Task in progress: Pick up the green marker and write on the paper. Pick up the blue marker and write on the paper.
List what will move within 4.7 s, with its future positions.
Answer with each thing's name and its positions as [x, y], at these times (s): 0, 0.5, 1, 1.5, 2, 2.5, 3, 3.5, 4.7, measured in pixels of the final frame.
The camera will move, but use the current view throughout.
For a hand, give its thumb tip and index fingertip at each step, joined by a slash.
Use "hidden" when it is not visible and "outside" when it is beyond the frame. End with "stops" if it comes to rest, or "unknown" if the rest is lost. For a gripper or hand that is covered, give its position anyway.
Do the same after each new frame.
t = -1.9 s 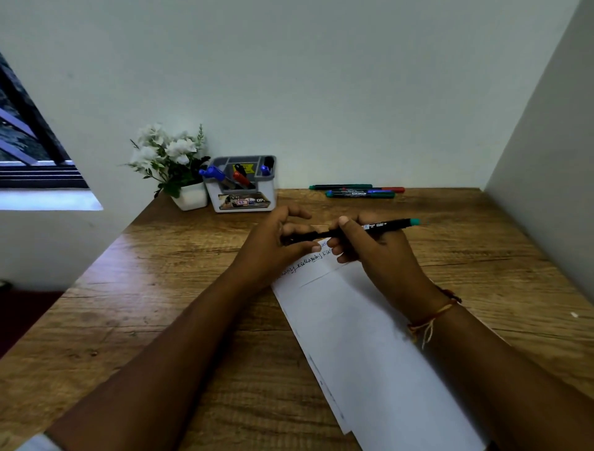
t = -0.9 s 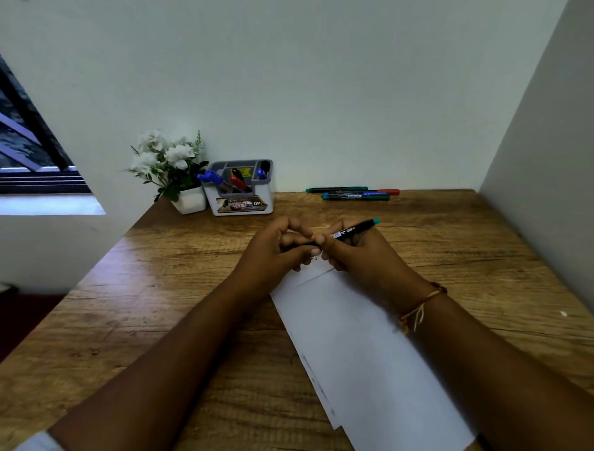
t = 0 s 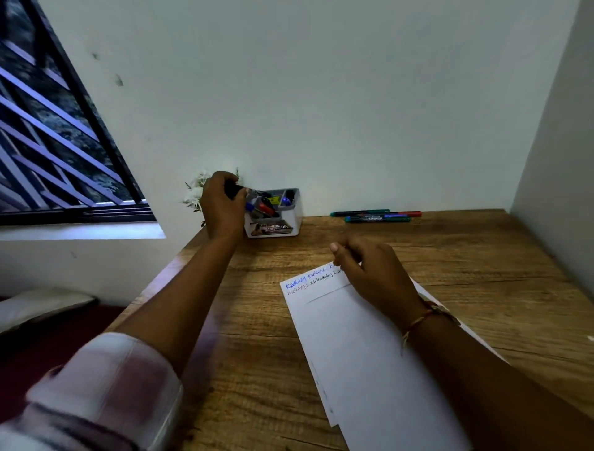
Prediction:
black marker: [251, 197] [268, 195] hidden hidden hidden hidden hidden hidden hidden
green marker: [377, 219] [377, 219] [377, 219] [377, 219] [377, 219] [379, 213] [367, 238] [359, 256] [384, 251]
green marker cap: [398, 219] [398, 219] [398, 219] hidden hidden hidden [340, 247] [332, 257] [327, 270]
left hand: [245, 190]/[236, 181] [263, 183]/[259, 175] [284, 226]/[286, 221] [300, 245]/[301, 243] [303, 247]/[304, 243] [303, 246]/[304, 243] [327, 250]/[326, 238] [332, 260]/[342, 249] [330, 276]/[339, 267]
right hand: [334, 242]/[335, 254] [333, 245]/[332, 253] [333, 248]/[334, 251] [365, 223]/[367, 224] [379, 229]/[386, 220] [392, 220]/[395, 218] [338, 242]/[341, 238] [343, 244]/[335, 243] [360, 257]/[358, 261]

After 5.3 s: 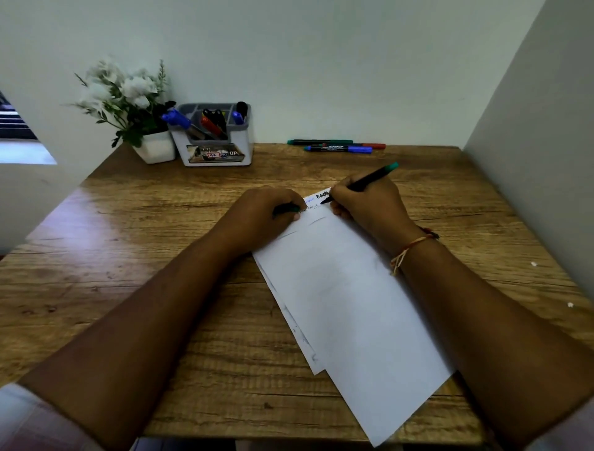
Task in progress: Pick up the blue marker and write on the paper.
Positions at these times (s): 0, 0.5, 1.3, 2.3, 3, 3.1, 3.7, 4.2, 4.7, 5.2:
green marker: [362, 182] [363, 181] [365, 180] [366, 179] [369, 178] [369, 179] [369, 179] [372, 177] stops
right hand: [338, 191]/[334, 204] [340, 189]/[335, 202] [342, 188]/[339, 201] [344, 186]/[342, 199] [346, 185]/[345, 198] [347, 184]/[344, 198] [349, 183]/[348, 199] stops

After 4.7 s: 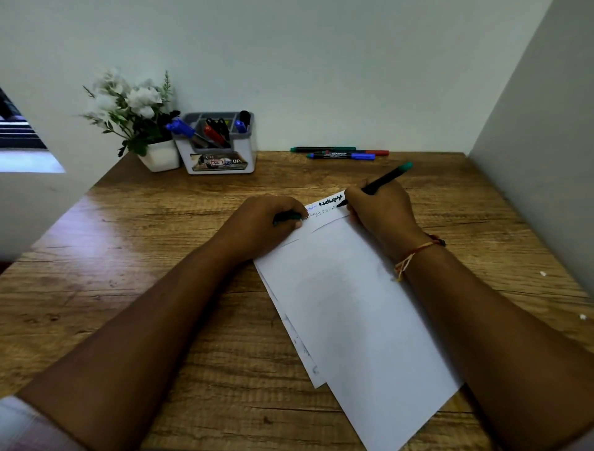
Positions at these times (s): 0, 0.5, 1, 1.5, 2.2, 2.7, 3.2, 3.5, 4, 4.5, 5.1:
green marker: [375, 184] [376, 184] [377, 184] [380, 182] [369, 166] [344, 180] [333, 187] [327, 186] [323, 189] [293, 170] [175, 87]
green marker cap: [288, 217] [288, 216] [287, 217] [287, 217] [278, 185] [288, 192] [289, 194] [287, 194] [286, 196] [256, 174] [144, 69]
left hand: [298, 221]/[308, 212] [297, 222]/[307, 211] [298, 222]/[308, 212] [298, 222]/[308, 212] [289, 192]/[288, 157] [298, 199]/[300, 169] [300, 202]/[303, 175] [300, 203]/[298, 186] [298, 206]/[300, 194] [272, 177]/[268, 163] [162, 80]/[137, 44]
right hand: [355, 188]/[352, 202] [356, 189]/[353, 203] [357, 187]/[353, 200] [359, 187]/[358, 201] [357, 152]/[337, 164] [341, 162]/[323, 178] [325, 178]/[319, 184] [319, 182]/[322, 186] [317, 192]/[317, 187] [330, 166]/[327, 158] [315, 182]/[311, 176]

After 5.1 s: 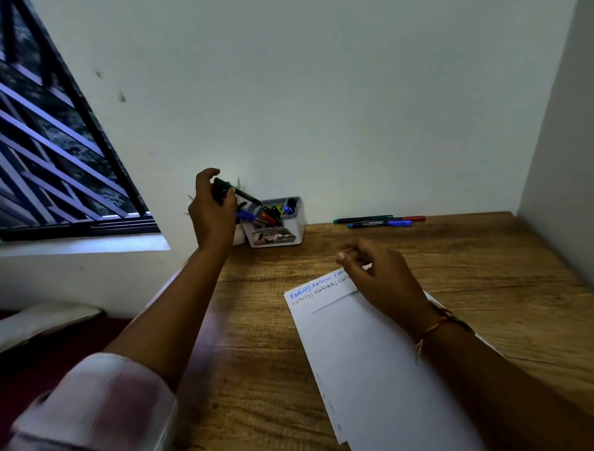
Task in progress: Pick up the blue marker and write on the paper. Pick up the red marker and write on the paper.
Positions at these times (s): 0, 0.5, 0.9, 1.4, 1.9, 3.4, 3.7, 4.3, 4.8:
green marker: [239, 192] [247, 197] [249, 207] hidden hidden hidden hidden hidden hidden
blue marker: [380, 224] [380, 224] [380, 224] [380, 224] [380, 224] [373, 247] [372, 260] [379, 253] [345, 317]
blue marker cap: [400, 223] [400, 223] [400, 223] [400, 223] [400, 223] [337, 258] [335, 264] [321, 258] [303, 272]
left hand: [231, 190]/[218, 172] [233, 187]/[230, 174] [242, 199]/[243, 193] [298, 220]/[302, 213] [360, 235]/[358, 220] [331, 264]/[331, 255] [329, 270]/[329, 256] [314, 264]/[318, 258] [313, 281]/[312, 274]
right hand: [342, 253]/[340, 247] [340, 259]/[337, 254] [339, 262]/[337, 255] [352, 255]/[352, 252] [367, 254]/[367, 255] [348, 251]/[341, 252] [343, 246]/[336, 255] [353, 237]/[334, 253] [317, 319]/[310, 298]

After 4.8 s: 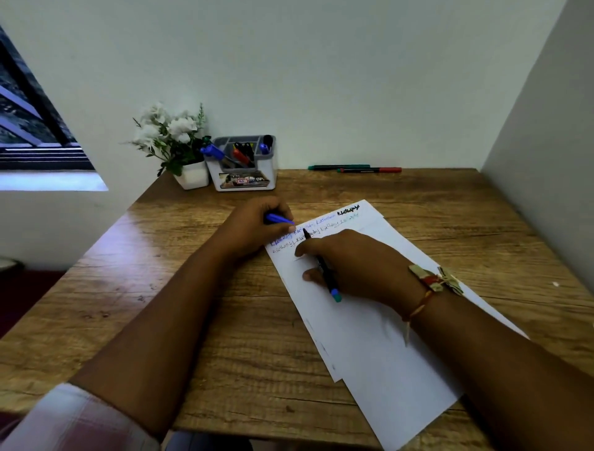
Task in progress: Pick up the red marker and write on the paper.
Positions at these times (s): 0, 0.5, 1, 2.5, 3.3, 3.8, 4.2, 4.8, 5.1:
blue marker: [322, 265] [327, 259] [325, 228] [321, 225] [322, 225] [324, 224] stops
blue marker cap: [279, 219] [277, 227] [278, 226] [276, 232] stops
white paper sheets: [381, 312] [385, 304] [379, 297] stops
left hand: [294, 228]/[293, 220] [290, 234]/[300, 222] [288, 235]/[294, 228] [283, 246]/[292, 227] stops
right hand: [300, 266]/[292, 245] [306, 262]/[300, 244] [294, 231]/[288, 234] [292, 245]/[293, 248] [293, 244]/[296, 246] [296, 243]/[301, 247] stops

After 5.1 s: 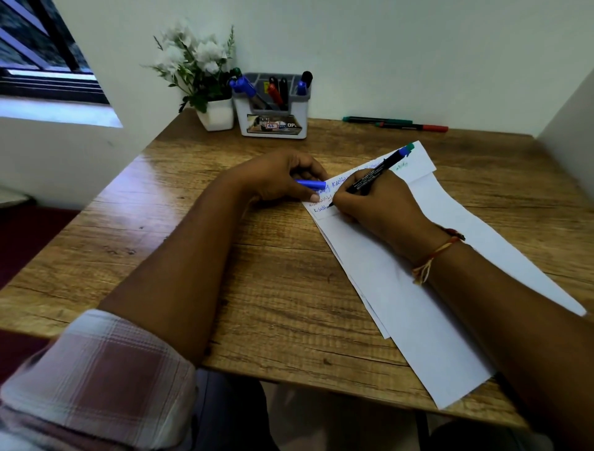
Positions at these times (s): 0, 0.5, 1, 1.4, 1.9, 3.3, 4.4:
blue marker: [371, 176] [383, 177] [378, 181] [380, 181] [382, 180] [389, 178] [385, 161]
blue marker cap: [312, 184] [310, 184] [311, 183] [311, 183] [311, 184] [310, 184] [326, 161]
left hand: [318, 201]/[329, 180] [318, 200]/[329, 180] [318, 198]/[328, 179] [318, 200]/[328, 180] [319, 199]/[328, 179] [320, 199]/[329, 178] [336, 175]/[340, 160]
right hand: [338, 194]/[340, 201] [352, 187]/[352, 200] [349, 194]/[349, 202] [350, 195]/[350, 207] [354, 193]/[355, 206] [360, 186]/[359, 192] [380, 147]/[363, 154]

